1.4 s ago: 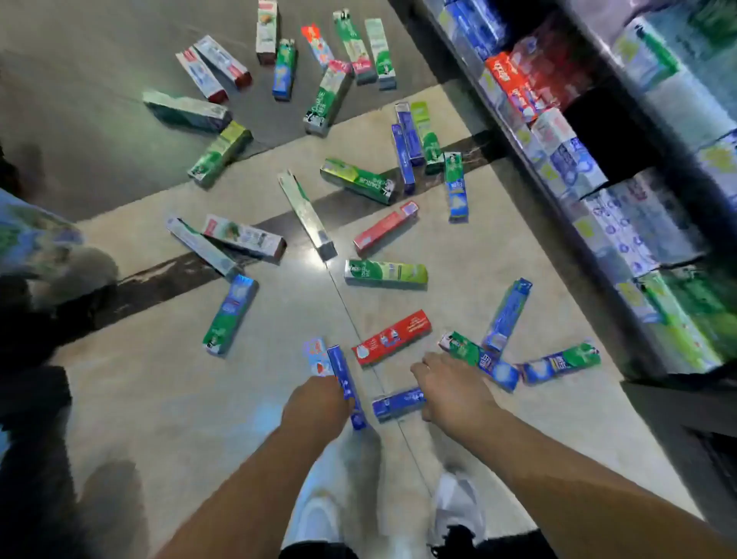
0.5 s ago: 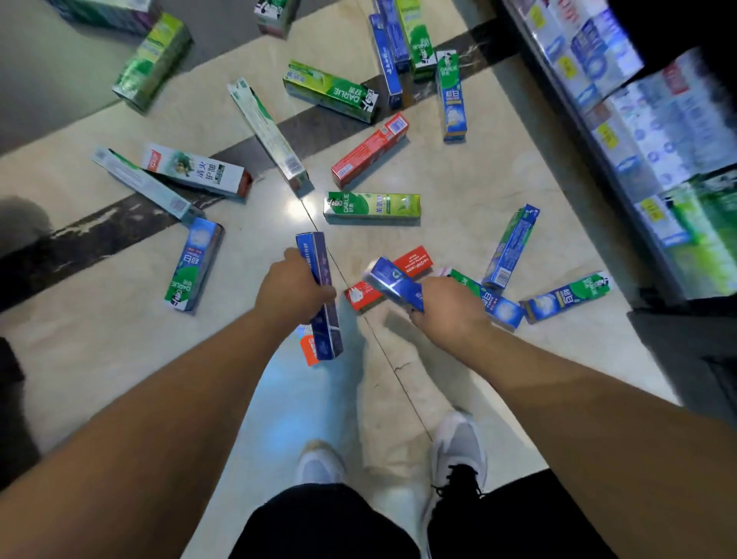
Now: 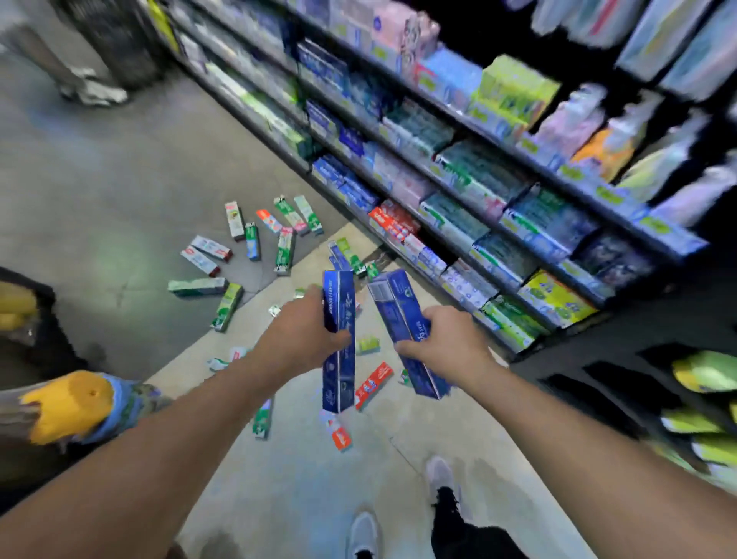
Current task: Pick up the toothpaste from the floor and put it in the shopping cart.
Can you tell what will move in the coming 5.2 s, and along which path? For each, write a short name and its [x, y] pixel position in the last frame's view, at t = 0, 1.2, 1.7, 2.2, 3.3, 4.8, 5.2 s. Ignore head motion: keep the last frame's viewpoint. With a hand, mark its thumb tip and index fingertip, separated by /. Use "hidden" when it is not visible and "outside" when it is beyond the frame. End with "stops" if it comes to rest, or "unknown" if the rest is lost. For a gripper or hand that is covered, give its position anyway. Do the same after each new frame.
dark blue toothpaste box: [339, 341] outside hidden outside outside hidden hidden
dark blue toothpaste box: [409, 334] hidden hidden outside outside hidden hidden
left hand: [348, 334]/[327, 310] outside unknown

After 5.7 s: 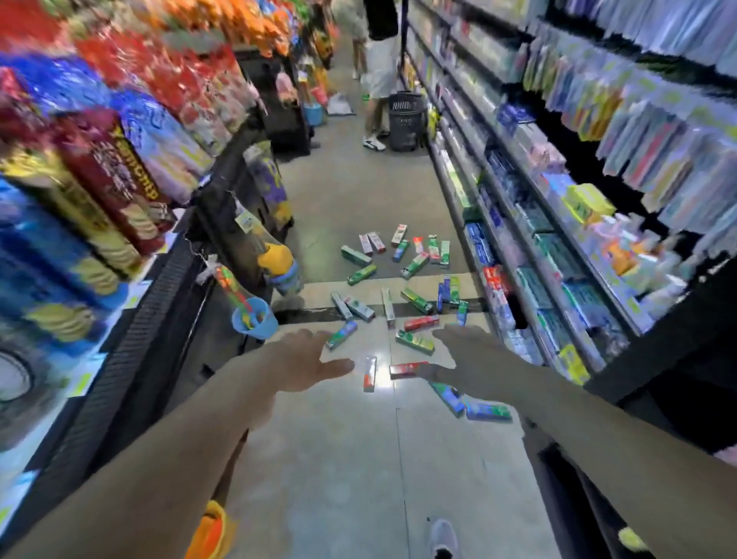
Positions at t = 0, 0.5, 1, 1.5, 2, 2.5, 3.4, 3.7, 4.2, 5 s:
light blue and orange toothpaste box: [370, 373] [370, 373] [370, 373] [370, 373] [370, 373] [370, 369] [369, 317] [373, 260] [381, 170] [531, 227]
red toothpaste box: [410, 370] [410, 370] [410, 370] [410, 370] [410, 370] [406, 368] [402, 321] [407, 271] [416, 201] [577, 283]
left hand: [351, 362]/[326, 330] [355, 293]/[330, 276] [339, 239]/[326, 236] [364, 256]/[355, 249] [375, 330]/[364, 321] [379, 366]/[372, 348] [374, 316]/[368, 297] [379, 259]/[374, 236] [390, 178]/[392, 141] [547, 242]/[589, 188]

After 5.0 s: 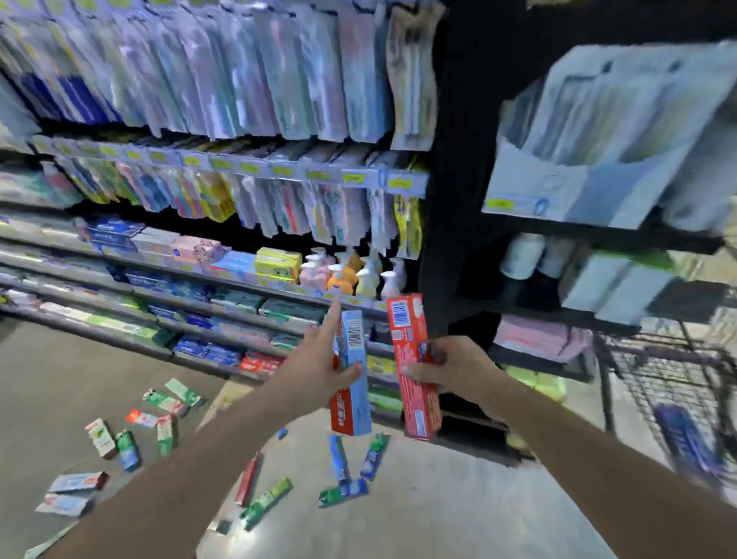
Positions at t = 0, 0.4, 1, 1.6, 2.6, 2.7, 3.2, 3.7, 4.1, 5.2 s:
light blue and orange toothpaste box: [351, 373] [665, 377] outside outside outside [731, 439] [719, 445] [725, 442] [725, 442] hidden
red toothpaste box: [415, 367] [722, 387] outside outside outside outside [736, 444] outside outside hidden
left hand: [364, 363]/[339, 291] [666, 373]/[650, 293] outside outside outside/[709, 398] outside/[704, 407] [726, 455]/[694, 408] outside outside outside
right hand: [399, 372]/[412, 371] [705, 388]/[715, 392] outside outside outside outside [735, 445]/[732, 446] outside outside outside

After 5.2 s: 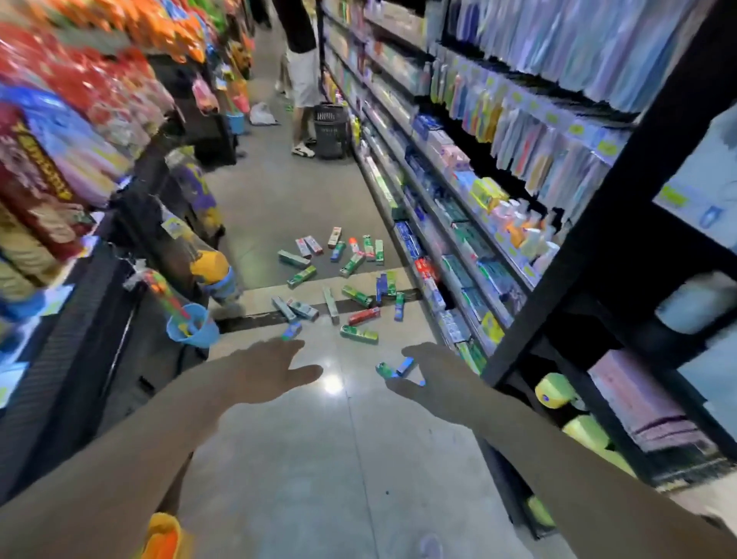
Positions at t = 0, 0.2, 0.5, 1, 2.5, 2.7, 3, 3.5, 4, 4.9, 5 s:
pink, white and green Darlie toothpaste box: [332, 305] [332, 305] [332, 305] [332, 305] [332, 305] [332, 305] [332, 305] [332, 305] [331, 304] [342, 242] [341, 223]
lime green Darlie toothpaste box: [359, 334] [359, 334] [359, 334] [359, 334] [359, 334] [359, 334] [359, 334] [359, 332] [367, 322] [372, 255] [374, 237]
left hand: [327, 365]/[298, 340] [303, 343]/[281, 319] [299, 276]/[276, 265] [298, 238]/[281, 232] [334, 238]/[330, 237] [334, 261]/[333, 257] [332, 286]/[330, 284] [329, 301]/[330, 292] [327, 307]/[337, 305] [343, 246]/[344, 244] [343, 226]/[344, 223]
right hand: [396, 382]/[412, 356] [363, 351]/[371, 327] [351, 281]/[358, 268] [329, 245]/[336, 238] [356, 255]/[365, 252] [353, 285]/[363, 283] [349, 319]/[357, 312] [360, 333]/[360, 329] [364, 324]/[370, 320] [366, 255]/[371, 255] [367, 238]/[373, 237]

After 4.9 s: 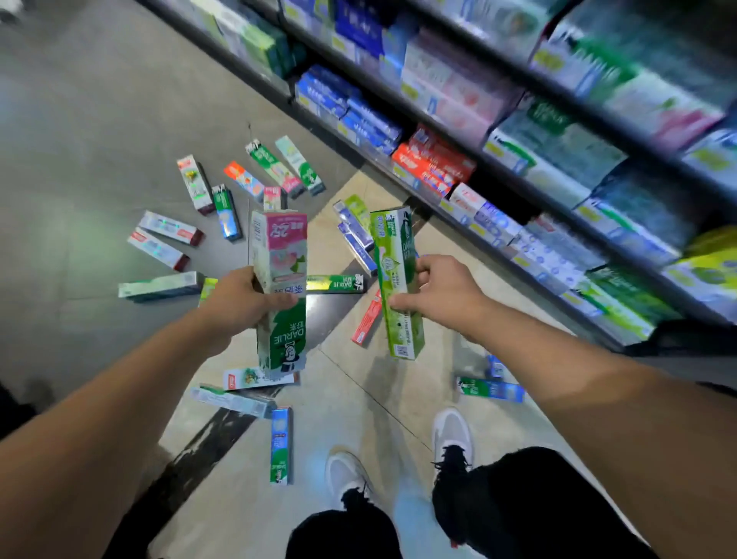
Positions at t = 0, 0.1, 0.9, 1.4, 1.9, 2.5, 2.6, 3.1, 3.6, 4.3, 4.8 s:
pink, white and green Darlie toothpaste box: [280, 290] [248, 272] hidden hidden hidden hidden hidden hidden hidden outside outside
lime green Darlie toothpaste box: [397, 282] [413, 262] hidden hidden hidden hidden hidden hidden hidden outside outside
left hand: [294, 301]/[290, 289] [268, 283]/[263, 265] unknown
right hand: [389, 303]/[399, 286] [402, 290]/[412, 264] unknown

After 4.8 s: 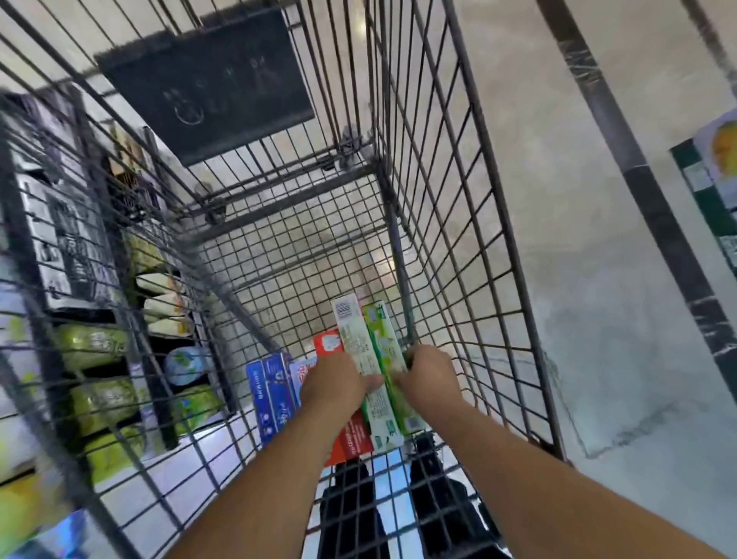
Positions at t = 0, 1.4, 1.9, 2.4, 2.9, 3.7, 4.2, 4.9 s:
pink, white and green Darlie toothpaste box: [367, 372] [370, 393] [370, 393] hidden hidden hidden hidden hidden

